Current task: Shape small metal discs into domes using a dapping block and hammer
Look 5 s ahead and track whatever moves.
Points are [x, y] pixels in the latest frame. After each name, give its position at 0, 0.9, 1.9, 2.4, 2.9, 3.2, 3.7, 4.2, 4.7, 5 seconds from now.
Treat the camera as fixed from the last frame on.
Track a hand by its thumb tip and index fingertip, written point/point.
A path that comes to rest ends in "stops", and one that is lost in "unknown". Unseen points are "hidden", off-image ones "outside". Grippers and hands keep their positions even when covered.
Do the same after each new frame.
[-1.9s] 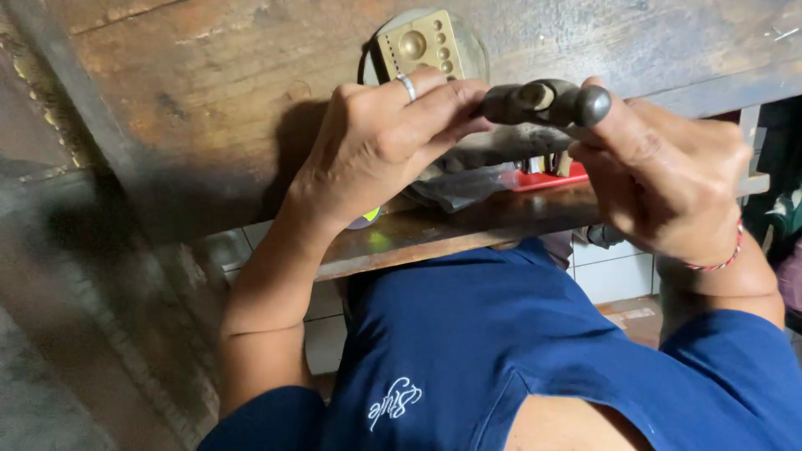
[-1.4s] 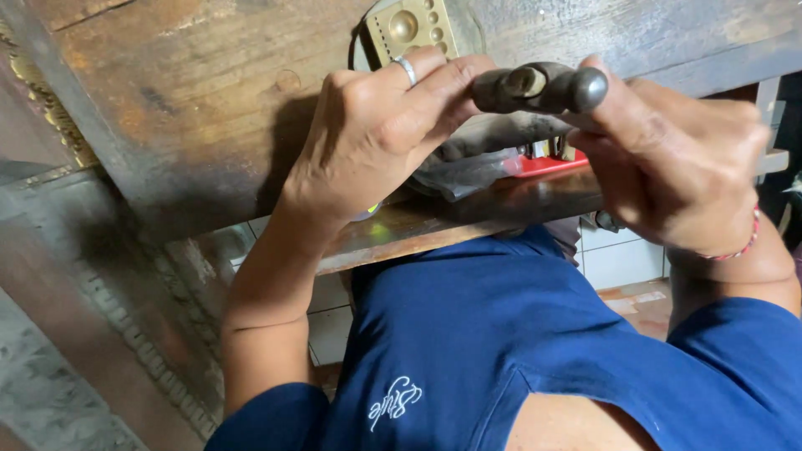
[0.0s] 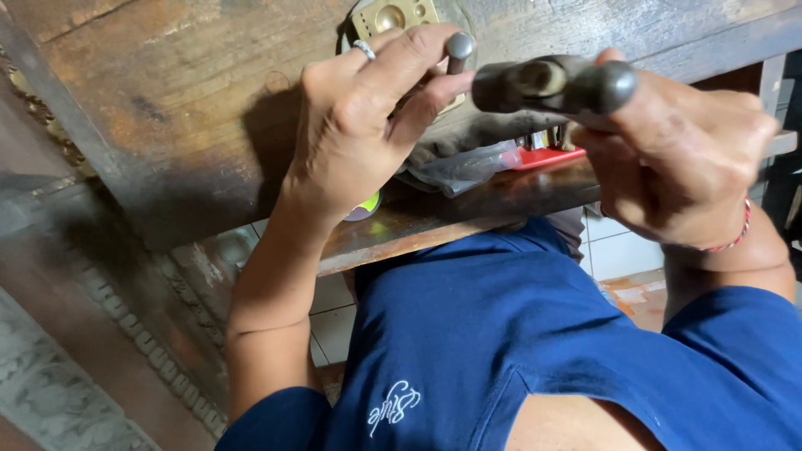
ball-peen hammer with wooden handle: [551, 85] [608, 83] [689, 74] [463, 82] [563, 90] [550, 78] [565, 73] [534, 79] [524, 71] [518, 59]
steel dapping punch: [457, 54] [482, 79] [451, 54] [461, 50] [430, 66] [450, 69] [455, 29] [465, 64] hidden hidden
left hand: [463, 73]/[457, 38] [477, 88]/[482, 52] [453, 71]/[451, 39] [440, 64]/[449, 40] [440, 77]/[432, 51] [451, 78]/[446, 61] [467, 70]/[453, 24] [461, 67]/[469, 42] [461, 62]/[472, 35] [461, 70]/[470, 28]
right hand: [604, 110]/[603, 71] [618, 116]/[624, 72] [679, 109]/[642, 89] [539, 121]/[518, 82] [587, 118]/[575, 88] [598, 114]/[602, 60] [620, 117]/[620, 59] [608, 110]/[596, 63] [590, 130]/[570, 86] [588, 102]/[581, 65]

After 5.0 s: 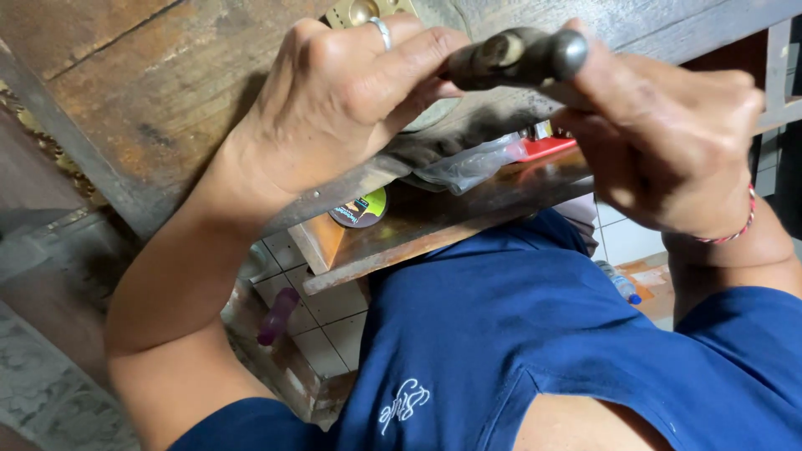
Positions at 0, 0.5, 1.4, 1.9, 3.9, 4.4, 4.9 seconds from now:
ball-peen hammer with wooden handle: [514, 60] [499, 66] [528, 43] [538, 48] [703, 78] [516, 68] [539, 60]
steel dapping punch: hidden hidden hidden [448, 71] [454, 51] hidden hidden
left hand: [459, 77]/[464, 36] [457, 81]/[466, 46] [460, 78]/[451, 60] [452, 82]/[454, 54] [465, 73]/[454, 46] [451, 71]/[469, 34] [463, 83]/[473, 49]
right hand: [587, 96]/[577, 61] [579, 94]/[563, 47] [605, 94]/[582, 80] [596, 86]/[586, 36] [673, 63]/[692, 106] [583, 112]/[573, 74] [601, 107]/[590, 71]

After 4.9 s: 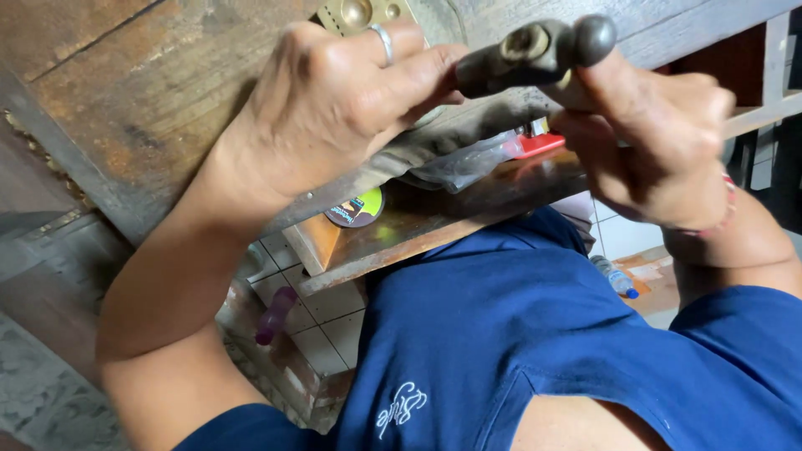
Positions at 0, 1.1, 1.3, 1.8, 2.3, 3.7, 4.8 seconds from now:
ball-peen hammer with wooden handle: [534, 55] [518, 57] [592, 46] [704, 52] [517, 64] [519, 61] [551, 49]
steel dapping punch: hidden hidden [447, 68] [441, 53] hidden hidden [457, 43]
left hand: [457, 79]/[466, 44] [452, 82]/[444, 61] [456, 79]/[450, 60] [450, 72]/[436, 51] [457, 81]/[460, 59] [463, 78]/[478, 31] [458, 66]/[472, 26]
right hand: [597, 102]/[586, 66] [589, 94]/[580, 46] [603, 102]/[580, 83] [670, 112]/[642, 123] [589, 106]/[575, 65] [581, 105]/[581, 52] [601, 98]/[586, 43]

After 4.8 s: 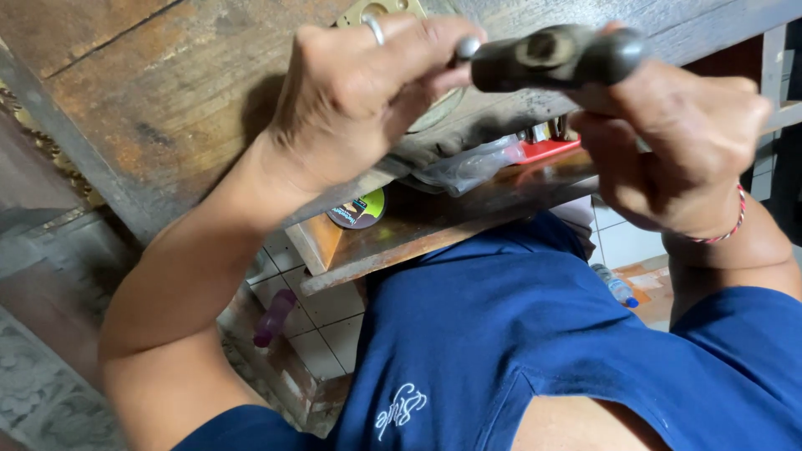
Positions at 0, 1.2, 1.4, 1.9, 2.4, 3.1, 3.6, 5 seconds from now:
ball-peen hammer with wooden handle: [554, 59] [583, 95] [543, 71] [523, 75] [594, 39] [626, 55] [579, 61] [541, 86]
steel dapping punch: [464, 51] [480, 74] [476, 68] [467, 51] [457, 34] [476, 70] [476, 70] hidden
left hand: [465, 73]/[478, 36] [473, 84]/[482, 59] [472, 85]/[487, 47] [465, 82]/[487, 53] [471, 61]/[463, 24] [473, 82]/[480, 52] [472, 78]/[489, 48] [473, 77]/[490, 63]
right hand: [602, 106]/[588, 54] [619, 124]/[616, 95] [586, 124]/[590, 71] [594, 131]/[586, 102] [627, 102]/[615, 80] [616, 131]/[601, 130] [608, 118]/[593, 120] [614, 134]/[651, 82]

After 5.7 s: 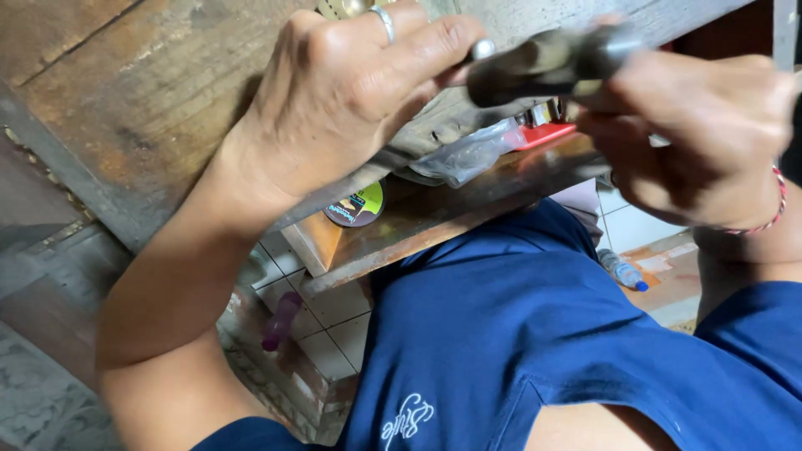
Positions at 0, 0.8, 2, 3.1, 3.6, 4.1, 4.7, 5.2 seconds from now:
ball-peen hammer with wooden handle: [549, 65] [620, 51] outside outside outside outside outside outside
steel dapping punch: [480, 51] [453, 29] hidden [375, 48] [310, 50] [329, 31] outside outside
left hand: [463, 56]/[478, 25] [462, 51]/[449, 14] [408, 95]/[425, 49] [434, 14]/[426, 24] outside outside outside outside
right hand: [613, 97]/[616, 69] [671, 68]/[665, 34] outside outside outside outside outside outside

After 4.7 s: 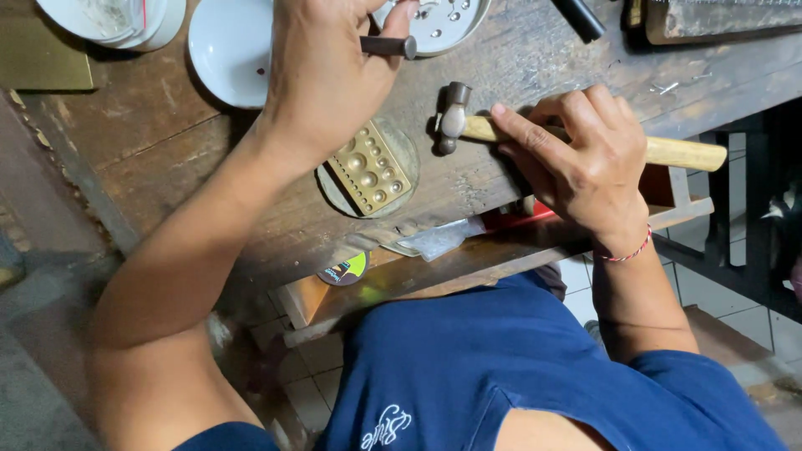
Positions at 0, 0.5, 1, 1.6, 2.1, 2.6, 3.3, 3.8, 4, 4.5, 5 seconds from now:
steel dapping punch: [387, 46] [162, 70] [232, 91] [249, 116] [257, 126] [258, 123] [252, 116] [248, 116] [247, 114] [251, 117] [225, 85]
round white lid holding silver domes: [439, 18] [439, 18] [439, 18] [439, 18] [439, 18] [439, 18] [454, 12] outside [448, 13] [442, 23] [427, 13]
left hand: [406, 0]/[358, 42] [188, 18]/[183, 26] [248, 68]/[231, 63] [250, 125]/[255, 98] [248, 130]/[260, 110] [270, 121]/[254, 107] [254, 112]/[251, 102] [256, 119]/[253, 98] [256, 118]/[252, 98] [266, 100]/[254, 92] [219, 90]/[226, 69]
right hand: [500, 133]/[494, 106] [492, 139]/[493, 102] [486, 136]/[491, 103] [490, 128]/[492, 96] [493, 128]/[489, 95] [497, 41]/outside [485, 46]/[472, 35] [495, 48]/[478, 37] [484, 53]/[469, 43] outside outside

